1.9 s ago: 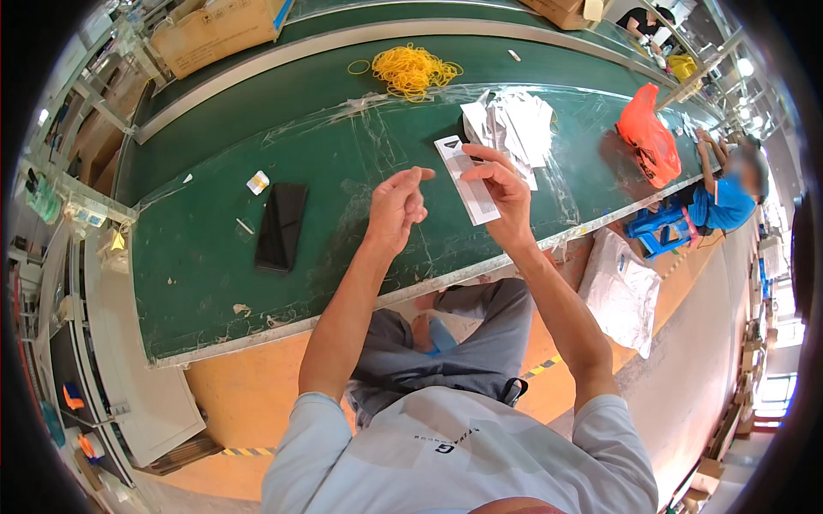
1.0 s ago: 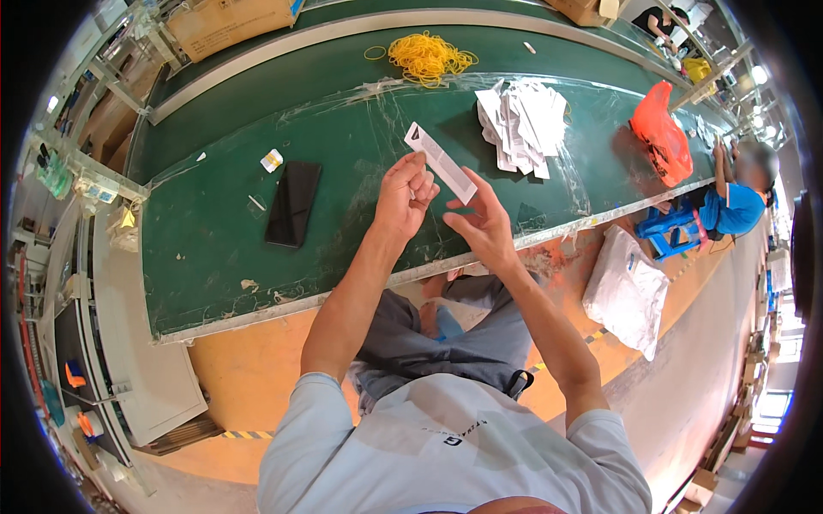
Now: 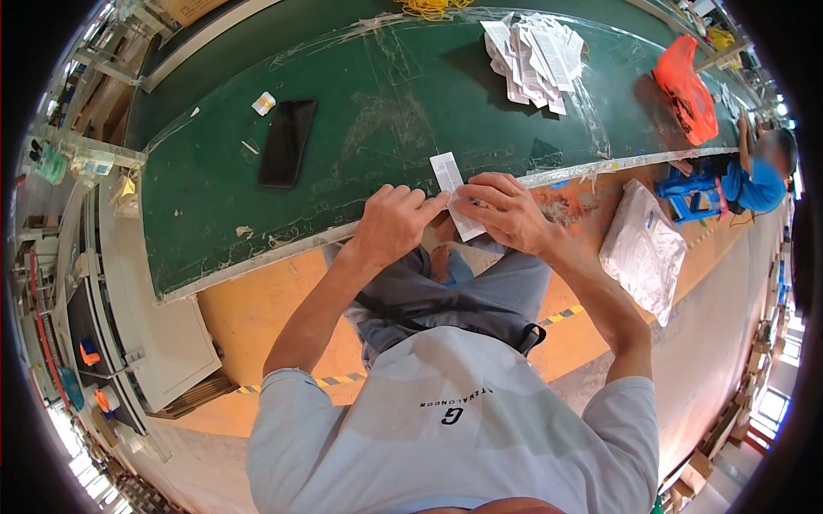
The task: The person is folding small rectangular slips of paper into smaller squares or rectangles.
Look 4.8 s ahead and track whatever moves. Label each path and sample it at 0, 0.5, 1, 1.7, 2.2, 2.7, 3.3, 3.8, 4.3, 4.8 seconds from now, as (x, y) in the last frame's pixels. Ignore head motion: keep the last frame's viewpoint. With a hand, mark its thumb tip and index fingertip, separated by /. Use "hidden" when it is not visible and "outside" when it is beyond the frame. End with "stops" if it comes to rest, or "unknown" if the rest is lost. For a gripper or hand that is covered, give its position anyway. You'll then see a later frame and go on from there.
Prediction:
white printed paper slip: (457, 197) (451, 180) (451, 181) (448, 177) (453, 178) (469, 178) (455, 163) (454, 165) (465, 172) (449, 178)
left hand: (425, 213)/(444, 196) (424, 214)/(446, 200) (428, 215)/(442, 199) (423, 189)/(442, 171) (429, 194)/(444, 176) (447, 197)/(448, 180) (448, 189)/(453, 168) (446, 187)/(451, 173) (455, 192)/(460, 180) (427, 193)/(442, 177)
right hand: (480, 222)/(460, 204) (461, 183)/(469, 183) (458, 178)/(473, 183) (456, 174)/(472, 179) (468, 221)/(460, 197) (484, 219)/(478, 196) (465, 202)/(458, 183) (466, 192)/(456, 184) (477, 194)/(470, 186) (468, 202)/(461, 186)

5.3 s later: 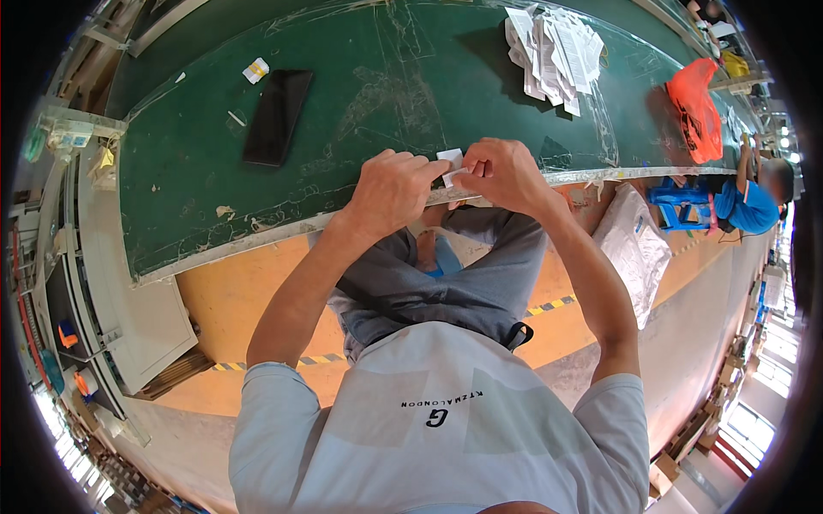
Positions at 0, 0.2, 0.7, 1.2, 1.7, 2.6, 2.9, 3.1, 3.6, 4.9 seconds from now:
white printed paper slip: (451, 166) (451, 165) (451, 164) (450, 164) (451, 164) (453, 167) (443, 151) (457, 157) (459, 140) (465, 113)
left hand: (429, 180)/(444, 168) (430, 178)/(444, 166) (430, 179)/(446, 166) (425, 181)/(448, 167) (426, 183)/(451, 167) (446, 188)/(447, 171) (438, 176)/(438, 165) (453, 185)/(449, 175) (454, 148)/(446, 150) (459, 109)/(451, 110)
right hand: (461, 177)/(469, 172) (462, 174)/(468, 171) (463, 170)/(476, 169) (464, 174)/(475, 170) (454, 217)/(449, 184) (473, 182)/(468, 166) (459, 168)/(459, 157) (473, 167)/(477, 164) (469, 144)/(474, 139) (468, 107)/(464, 105)

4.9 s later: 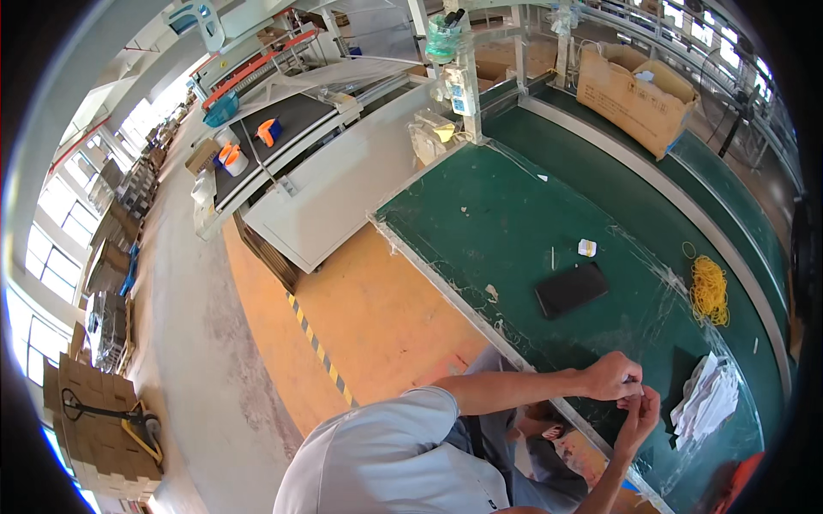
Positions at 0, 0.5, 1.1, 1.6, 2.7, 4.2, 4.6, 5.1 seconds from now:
bunch of small folded paper slips: (629, 380) (628, 380) (630, 383) (614, 370) (619, 362) (606, 356) (616, 350) (628, 344)
left hand: (636, 389)/(632, 385) (636, 391)/(631, 387) (635, 393)/(629, 391) (632, 383)/(630, 383) (637, 332)/(643, 361) (630, 344)/(637, 338) (632, 335)/(633, 342) (645, 358)/(648, 351)
right hand: (640, 392)/(638, 388) (640, 395)/(635, 395) (636, 395)/(634, 396) (640, 388)/(629, 389) (631, 384)/(630, 382) (616, 384)/(619, 390) (674, 424)/(674, 425) (697, 401)/(703, 407)

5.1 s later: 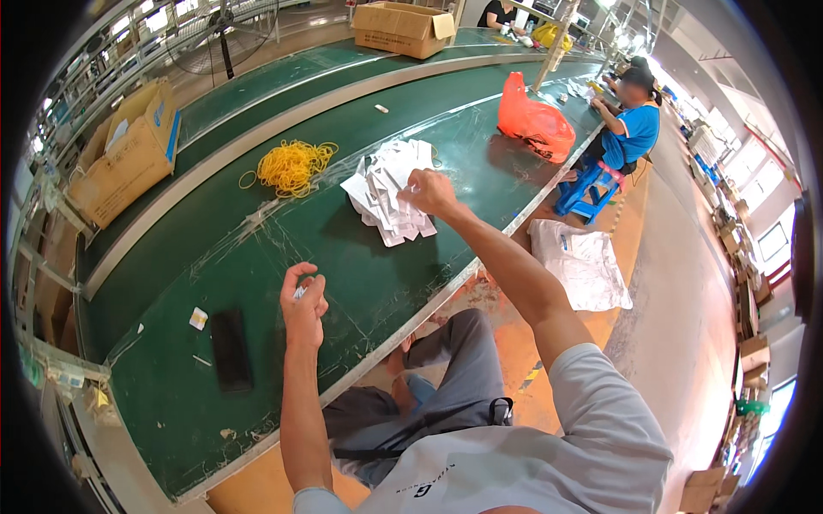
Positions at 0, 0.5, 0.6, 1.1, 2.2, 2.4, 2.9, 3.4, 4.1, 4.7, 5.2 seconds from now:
bunch of small folded paper slips: (300, 293) (313, 289) (315, 291) (317, 290) (318, 286) (314, 286) (316, 286) (288, 293) (316, 331) (340, 360) (340, 361)
white printed paper slip: hidden (404, 176) (409, 176) (395, 215) (356, 269) (360, 271) (367, 263) (356, 263) (375, 331) stops
left hand: (321, 273)/(315, 269) (331, 270)/(332, 272) (337, 275)/(334, 272) (342, 269)/(339, 263) (342, 270)/(344, 269) (339, 270)/(342, 269) (340, 269)/(341, 269) (314, 274)/(306, 264) (359, 371)/(361, 353) (353, 348)/(343, 354) (353, 351)/(343, 356)
right hand: (402, 193)/(413, 185) (412, 187)/(416, 190) (421, 181)/(424, 185) (406, 210)/(402, 219) (361, 272)/(358, 269) (370, 265)/(375, 260) (378, 257)/(374, 247) (392, 271)/(375, 267) (419, 336)/(407, 326) (406, 317)/(415, 310) (409, 318)/(417, 309)

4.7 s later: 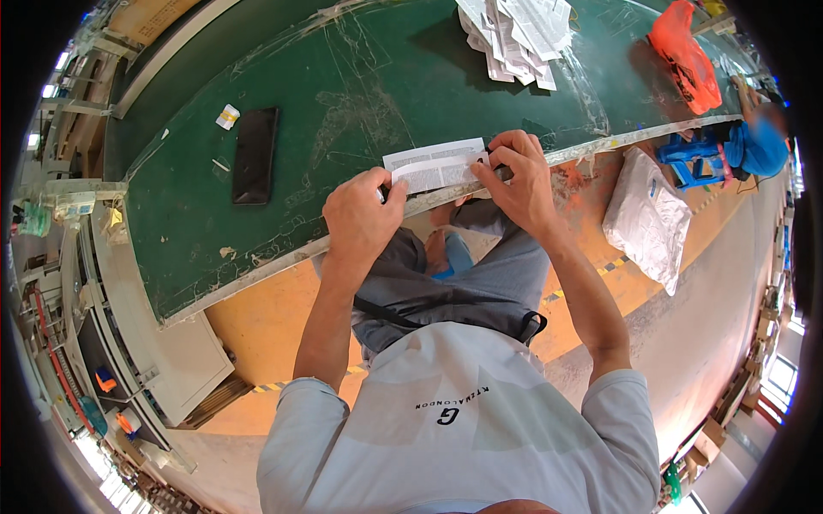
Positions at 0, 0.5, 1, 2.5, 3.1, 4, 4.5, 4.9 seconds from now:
left hand: (404, 184)/(389, 187) (402, 186)/(388, 189) (400, 205)/(397, 200) (406, 179)/(386, 188) (447, 216)/(456, 184) (411, 205)/(405, 179) (424, 212)/(417, 187) (417, 179)/(413, 174)
right hand: (479, 170)/(493, 166) (482, 172)/(495, 166) (487, 188)/(495, 182) (444, 221)/(422, 187) (494, 209)/(478, 179) (484, 191)/(480, 171) (486, 187)/(483, 168) (488, 153)/(490, 123)

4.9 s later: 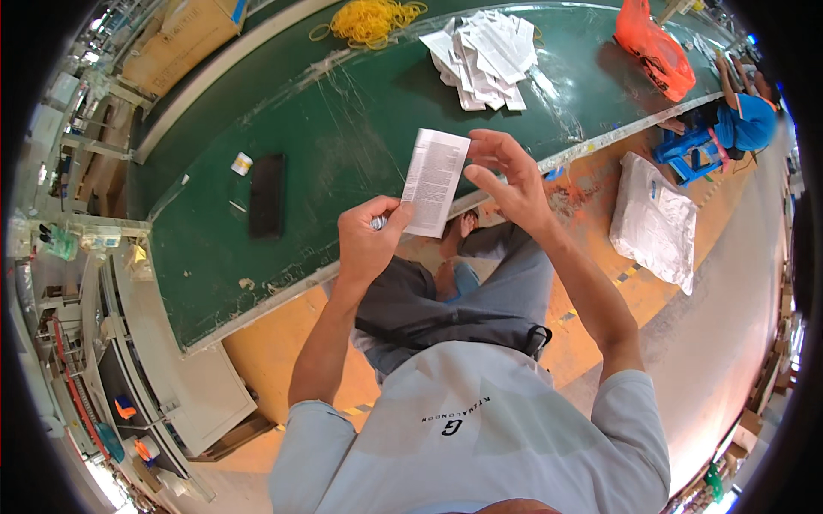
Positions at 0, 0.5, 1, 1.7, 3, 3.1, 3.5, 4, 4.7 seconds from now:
bunch of small folded paper slips: (378, 222) (384, 216) (381, 212) (378, 206) hidden hidden (381, 230) hidden hidden
white printed paper slip: (433, 182) (428, 171) (426, 187) (430, 181) (425, 204) (424, 203) (423, 198) (421, 196) (417, 192)
left hand: (409, 206)/(406, 203) (416, 198)/(417, 201) (417, 197)/(423, 199) (412, 190)/(412, 193) (409, 242)/(404, 219) (406, 238)/(400, 221) (399, 217)/(388, 221) (397, 214)/(384, 224) (398, 210)/(381, 219)
right hand: (468, 175)/(468, 148) (434, 179)/(434, 173) (435, 188)/(437, 184) (451, 176)/(449, 176) (464, 218)/(458, 204) (473, 213)/(470, 199) (467, 189)/(476, 185) (465, 186)/(477, 186) (444, 231)/(424, 200)

